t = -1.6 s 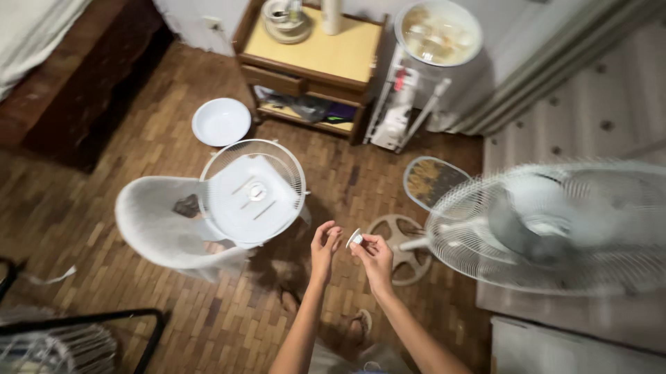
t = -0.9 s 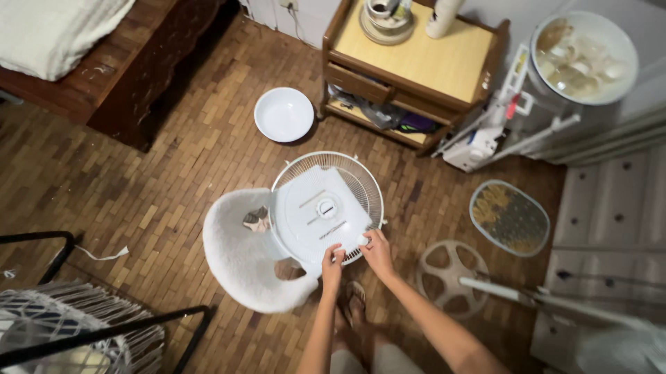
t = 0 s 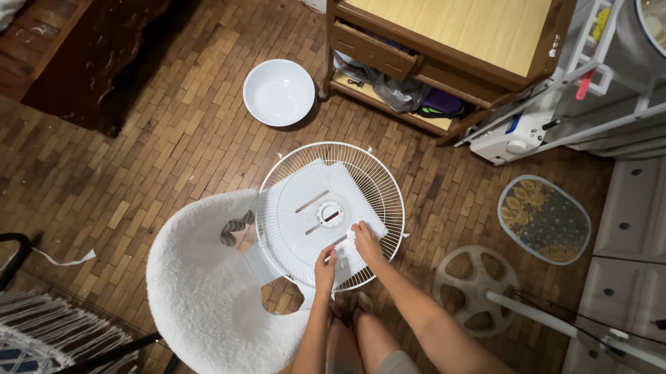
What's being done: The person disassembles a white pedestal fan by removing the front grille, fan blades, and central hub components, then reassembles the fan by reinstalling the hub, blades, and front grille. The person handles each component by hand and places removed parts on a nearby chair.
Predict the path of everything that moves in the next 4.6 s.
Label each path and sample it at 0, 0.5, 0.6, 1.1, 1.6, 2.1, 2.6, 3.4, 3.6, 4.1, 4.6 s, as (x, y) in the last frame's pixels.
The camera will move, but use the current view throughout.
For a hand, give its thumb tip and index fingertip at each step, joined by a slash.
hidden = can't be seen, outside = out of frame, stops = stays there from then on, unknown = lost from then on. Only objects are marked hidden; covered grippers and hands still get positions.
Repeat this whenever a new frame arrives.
left hand: (335, 251)/(334, 242) (350, 257)/(348, 247) (361, 262)/(361, 252) (466, 335)/(471, 324) outside outside outside outside outside outside outside
right hand: (357, 239)/(353, 230) (374, 252)/(368, 242) (386, 265)/(383, 255) (480, 340)/(481, 328) outside outside outside outside outside outside outside

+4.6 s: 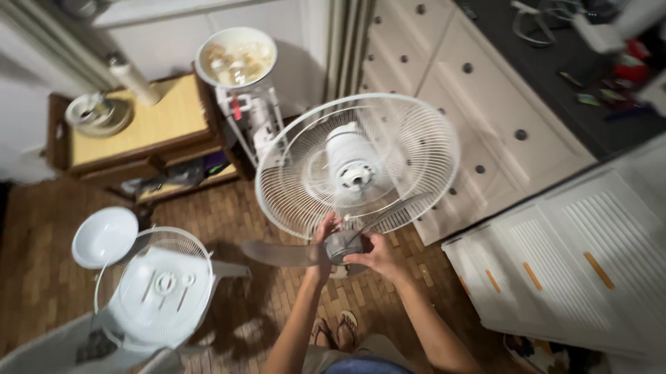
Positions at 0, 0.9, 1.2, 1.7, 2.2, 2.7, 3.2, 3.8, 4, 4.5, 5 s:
translucent gray three-blade fan propeller: (342, 247) (188, 288) (164, 294) (160, 290) (168, 287) stops
left hand: (322, 228)/(331, 214) (212, 301)/(198, 292) (190, 303)/(177, 298) (172, 309)/(165, 303) (170, 310)/(167, 306) (170, 305)/(162, 302) (198, 274)/(197, 266) (296, 246)/(302, 236) (333, 229)/(336, 216) (342, 209)/(333, 191) (344, 204)/(338, 190)
right hand: (346, 262)/(346, 237) (188, 295)/(186, 274) (201, 309)/(194, 302) (188, 302)/(185, 299) (194, 292)/(189, 291) (194, 290)/(189, 285) (211, 280)/(208, 274) (313, 251)/(311, 245) (349, 231)/(348, 227) (348, 193)/(360, 174) (354, 190)/(347, 177)

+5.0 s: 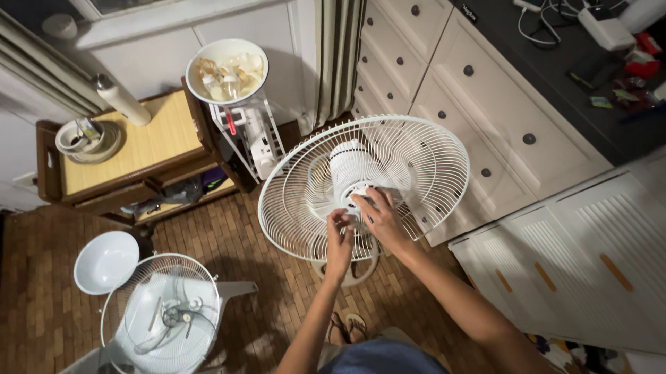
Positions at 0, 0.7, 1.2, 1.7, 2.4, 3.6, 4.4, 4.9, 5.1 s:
right hand: (363, 210)/(355, 198) (375, 208)/(353, 204) (366, 229)/(373, 203) (362, 220)/(359, 195) (367, 226)/(359, 202) (370, 227)/(374, 198) (376, 217)/(373, 195) stops

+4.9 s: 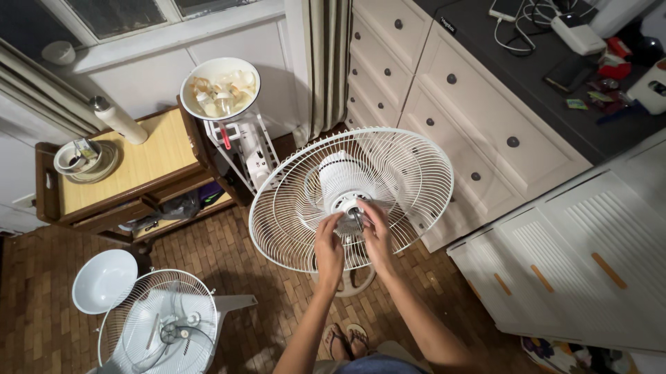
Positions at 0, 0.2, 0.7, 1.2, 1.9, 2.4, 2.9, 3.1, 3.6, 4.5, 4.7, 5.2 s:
left hand: (332, 237)/(341, 211) (336, 237)/(339, 210) (337, 239)/(340, 220) (337, 239)/(339, 211) (340, 237)/(340, 220) (338, 241)/(337, 221) (342, 241)/(344, 220) (339, 237)/(337, 208) (343, 224)/(340, 208) stops
right hand: (366, 225)/(359, 203) (367, 221)/(364, 202) (369, 219)/(366, 203) (365, 220)/(360, 204) (371, 213)/(366, 203) (370, 215)/(366, 206) (366, 219)/(364, 203) (363, 219)/(363, 207) (360, 218)/(361, 203) (360, 213)/(359, 202) (362, 216)/(357, 202) (364, 219)/(362, 209)

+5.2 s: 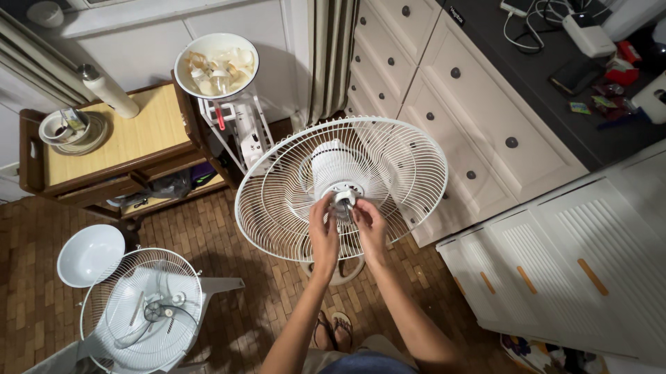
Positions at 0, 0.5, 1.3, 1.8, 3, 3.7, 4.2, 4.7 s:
white ring lock nut: (344, 198) (344, 199) (343, 199) (343, 202) (349, 210) (294, 277) (171, 323) (172, 303)
left hand: (333, 210)/(331, 195) (336, 220)/(331, 197) (331, 215)/(329, 202) (339, 216)/(341, 210) (342, 228)/(345, 215) (269, 285)/(272, 276) (166, 341)/(167, 332) (154, 347)/(157, 342)
right hand: (356, 211)/(355, 201) (358, 210)/(356, 200) (355, 213)/(356, 203) (353, 208)/(352, 194) (358, 218)/(358, 204) (302, 280)/(304, 268) (178, 319)/(177, 310) (168, 302)/(172, 296)

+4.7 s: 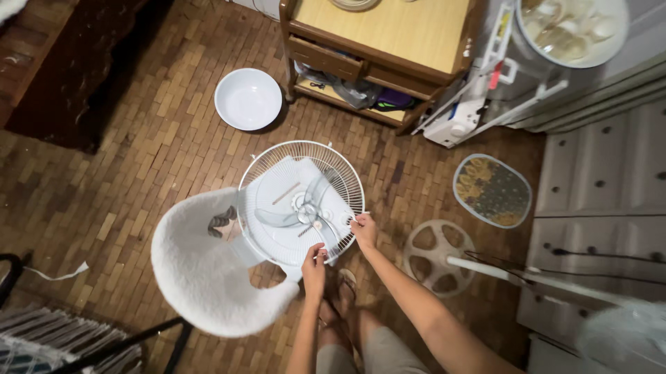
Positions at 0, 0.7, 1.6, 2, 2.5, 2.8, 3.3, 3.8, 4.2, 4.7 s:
white ring lock nut: (352, 221) (335, 205) (335, 205) (335, 205) (335, 205) (335, 205) (335, 205) (335, 205) hidden hidden
white wire rear fan grille: (630, 341) (630, 341) (630, 341) (630, 341) (659, 329) (652, 331) (658, 343) outside outside (555, 358)
left hand: (321, 250)/(323, 245) (323, 228)/(325, 222) (455, 306)/(456, 300) (539, 335)/(519, 300) (537, 301)/(524, 273) (529, 289)/(530, 269) (539, 305)/(542, 292) (563, 342)/(557, 323) (518, 362)/(517, 339) (413, 362)/(425, 335)
right hand: (348, 216)/(353, 213) (343, 206)/(349, 203) (487, 328)/(490, 319) outside outside outside outside outside outside outside

